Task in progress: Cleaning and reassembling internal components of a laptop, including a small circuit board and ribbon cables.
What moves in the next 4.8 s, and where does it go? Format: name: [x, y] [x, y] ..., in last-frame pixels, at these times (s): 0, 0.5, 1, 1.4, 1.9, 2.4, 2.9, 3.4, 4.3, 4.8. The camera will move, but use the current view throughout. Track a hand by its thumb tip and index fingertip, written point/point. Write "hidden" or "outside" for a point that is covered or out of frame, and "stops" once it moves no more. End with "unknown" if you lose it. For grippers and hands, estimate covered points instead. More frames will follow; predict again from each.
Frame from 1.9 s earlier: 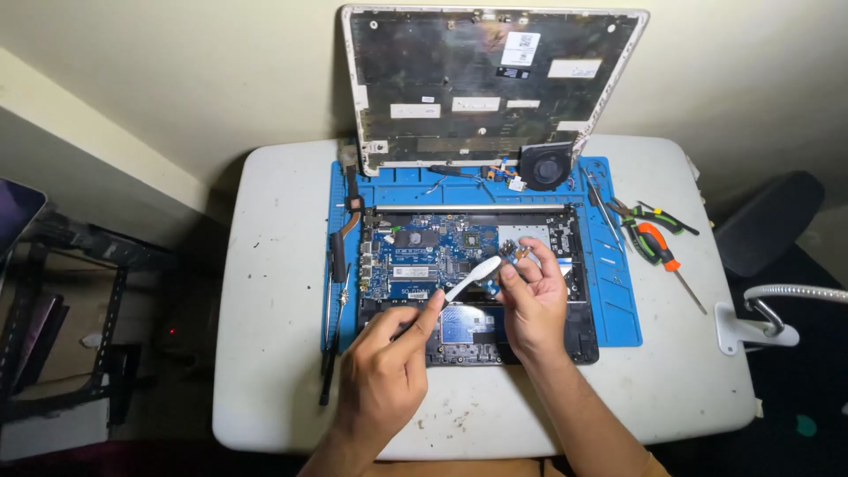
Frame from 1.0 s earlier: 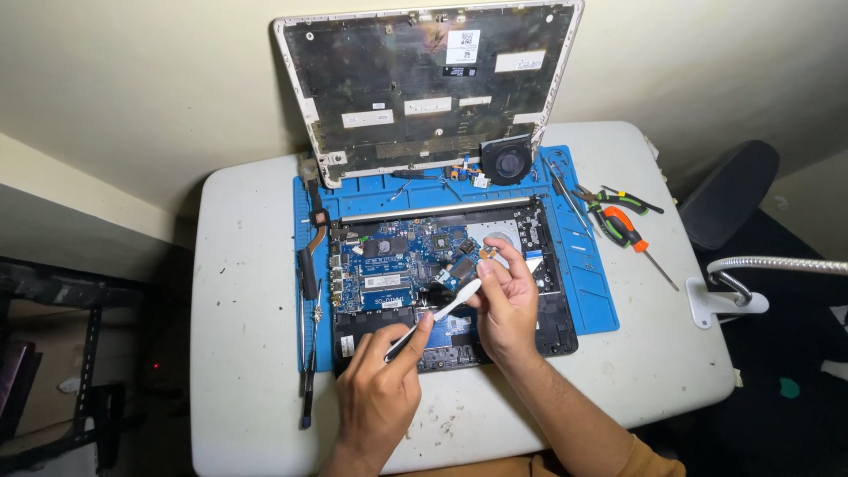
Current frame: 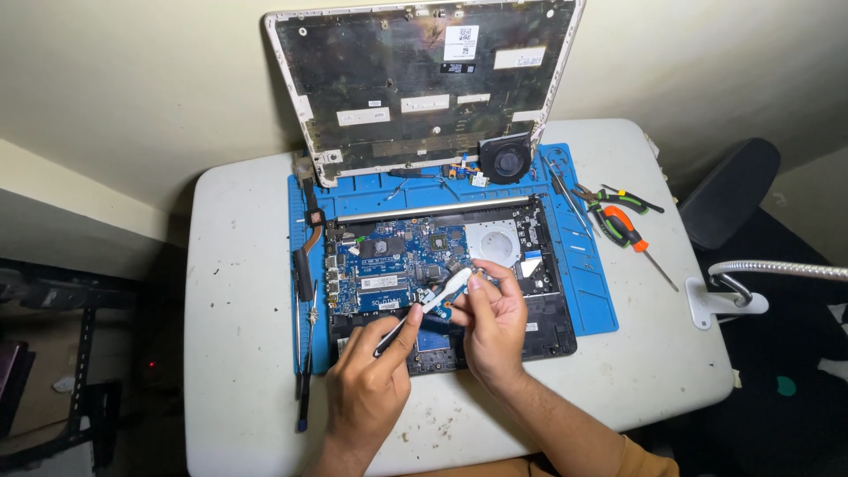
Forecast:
white and black toothbrush: [423, 309] [399, 305] [423, 314] [430, 311] [447, 324] [453, 303] [411, 286] [417, 310] [417, 304] [457, 323]
small blue circuit board: [450, 293] [473, 276] [475, 273] [467, 282] [494, 256] [453, 289] [457, 280] [474, 270] [482, 278] [486, 305]
left hand: [386, 337]/[418, 309] [380, 341]/[390, 309] [394, 352]/[416, 314] [416, 349]/[424, 310] [433, 362]/[441, 322] [425, 336]/[447, 302] [379, 312]/[408, 288] [385, 338]/[411, 311] [400, 331]/[411, 299] [422, 361]/[454, 321]
right hand: [472, 280]/[473, 266] [477, 275]/[498, 257] [478, 273]/[500, 255] [466, 288]/[482, 272] [502, 256]/[521, 243] [456, 292]/[466, 269] [462, 286]/[493, 257] [469, 275]/[477, 241] [490, 268]/[496, 262] [536, 259]/[487, 269]

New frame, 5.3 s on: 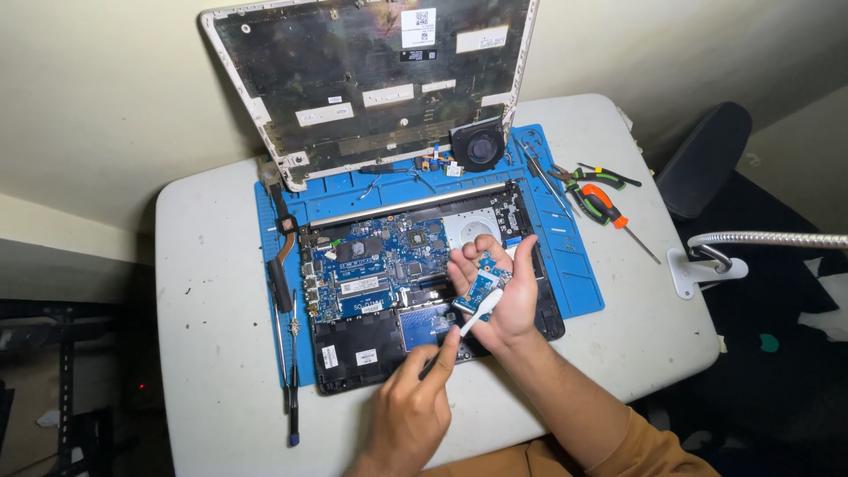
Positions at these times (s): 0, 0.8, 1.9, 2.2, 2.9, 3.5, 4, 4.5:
white and black toothbrush: [460, 334] [468, 338] [424, 322] [427, 320] [414, 326] [415, 324] [403, 322] [426, 325]
small blue circuit board: [482, 288] [496, 282] [453, 289] [459, 284] [450, 274] [446, 269] [453, 268] [453, 266]
left hand: [424, 373]/[457, 333] [425, 381]/[463, 338] [402, 358]/[418, 322] [399, 359]/[420, 320] [387, 369]/[410, 328] [382, 367]/[409, 325] [380, 353]/[393, 323] [387, 370]/[420, 325]
right hand: [533, 237]/[480, 247] [548, 233]/[495, 244] [464, 274]/[471, 268] [472, 264]/[480, 258] [466, 257]/[467, 244] [467, 257]/[469, 246] [472, 251]/[475, 243] [471, 251]/[474, 243]

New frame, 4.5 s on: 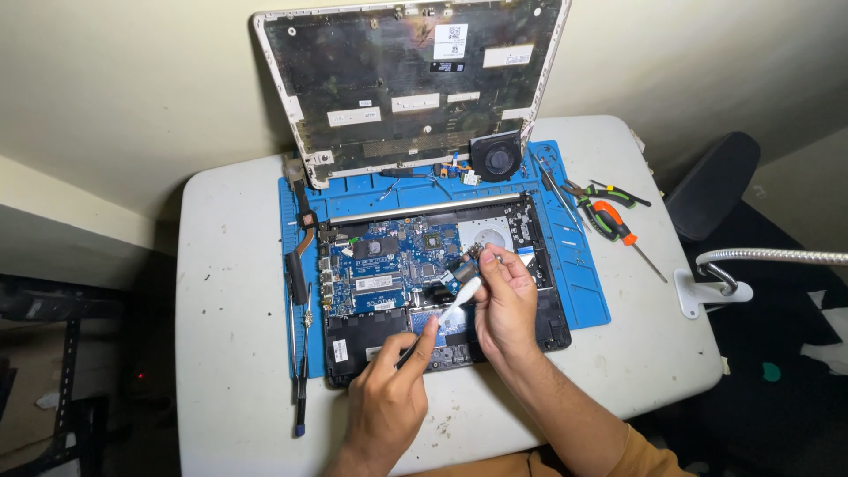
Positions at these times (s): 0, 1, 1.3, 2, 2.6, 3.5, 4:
white and black toothbrush: [439, 322] [424, 307] [430, 313] [303, 285] [304, 299] [311, 307] [318, 320]
small blue circuit board: [466, 269] [454, 293] [458, 296] [486, 267] [483, 266] [476, 271] [444, 288]
left hand: [398, 364]/[434, 321] [399, 340]/[417, 304] [411, 346]/[424, 309] [304, 328]/[295, 286] [311, 331]/[297, 300] [323, 327]/[308, 299] [440, 297]/[430, 269]
right hand: [486, 255]/[489, 248] [476, 273]/[477, 265] [476, 274]/[476, 266] [507, 249]/[507, 239] [501, 252]/[502, 235] [488, 264]/[499, 255] [458, 289]/[478, 280]

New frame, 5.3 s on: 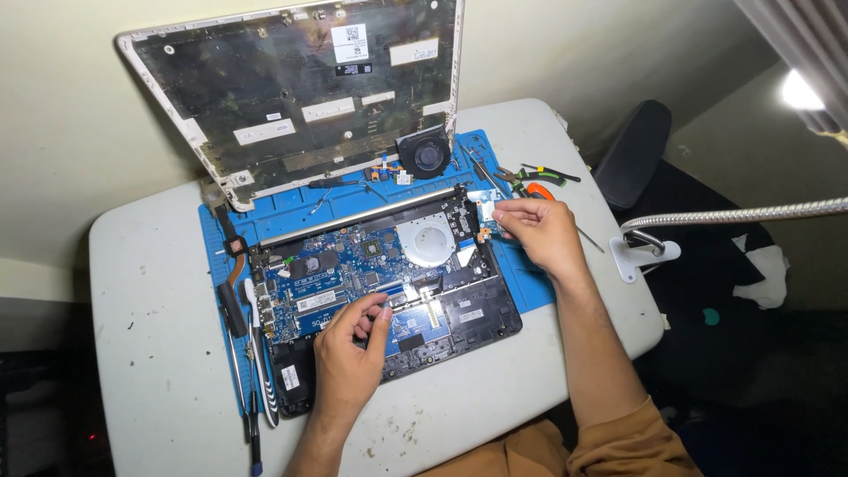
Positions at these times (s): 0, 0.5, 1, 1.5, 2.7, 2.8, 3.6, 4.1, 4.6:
small blue circuit board: [489, 213] [490, 206] [496, 221] [495, 207] [482, 217] [478, 216] [472, 220] [468, 220] [465, 218]
left hand: [386, 313]/[386, 299] [385, 313]/[387, 301] [384, 313]/[391, 301] [386, 315]/[392, 303] [455, 263]/[460, 244] [456, 270]/[456, 251] [430, 311]/[426, 286] [414, 326]/[412, 304] [412, 330]/[408, 308]
right hand: [494, 214]/[495, 205] [495, 207]/[496, 196] [498, 221]/[502, 208] [493, 205]/[506, 184] [483, 213]/[493, 197] [478, 213]/[489, 196] [472, 214]/[479, 204] [468, 215]/[473, 201] [463, 219]/[475, 199]

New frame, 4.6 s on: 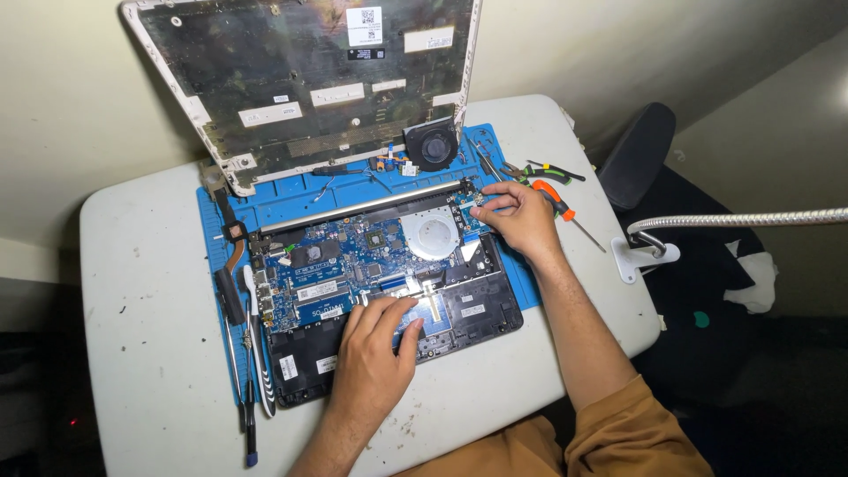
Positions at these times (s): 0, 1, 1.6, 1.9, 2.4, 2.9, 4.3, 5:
left hand: [417, 322]/[414, 299] [446, 297]/[448, 279] [447, 228]/[466, 222] [446, 232]/[466, 222] [444, 238]/[465, 221] [442, 240]/[466, 221] [433, 195]/[445, 181] [431, 189]/[446, 185]
right hand: [471, 213]/[482, 193] [476, 215]/[481, 197] [478, 215]/[481, 190] [472, 209]/[464, 170] [467, 210]/[462, 175] [466, 210]/[463, 181] [469, 209]/[464, 187] [466, 208]/[463, 200]

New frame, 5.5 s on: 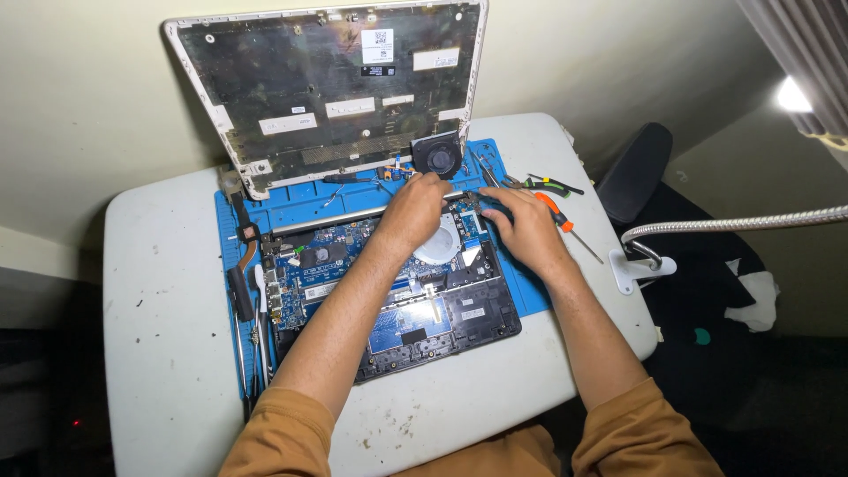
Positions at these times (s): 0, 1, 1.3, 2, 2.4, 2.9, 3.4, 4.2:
left hand: [443, 202]/[449, 195] [289, 233]/[293, 227] [290, 234]/[292, 226] [280, 280]/[283, 274] [379, 326]/[374, 317] [469, 256]/[476, 241] [460, 256]/[468, 251] [457, 258]/[463, 253]
right hand: [484, 209]/[478, 191] [451, 198]/[448, 192] [451, 199]/[447, 189] [491, 201]/[488, 202] [488, 244]/[478, 229] [490, 249]/[477, 241] [469, 270]/[475, 251] [492, 252]/[490, 251]

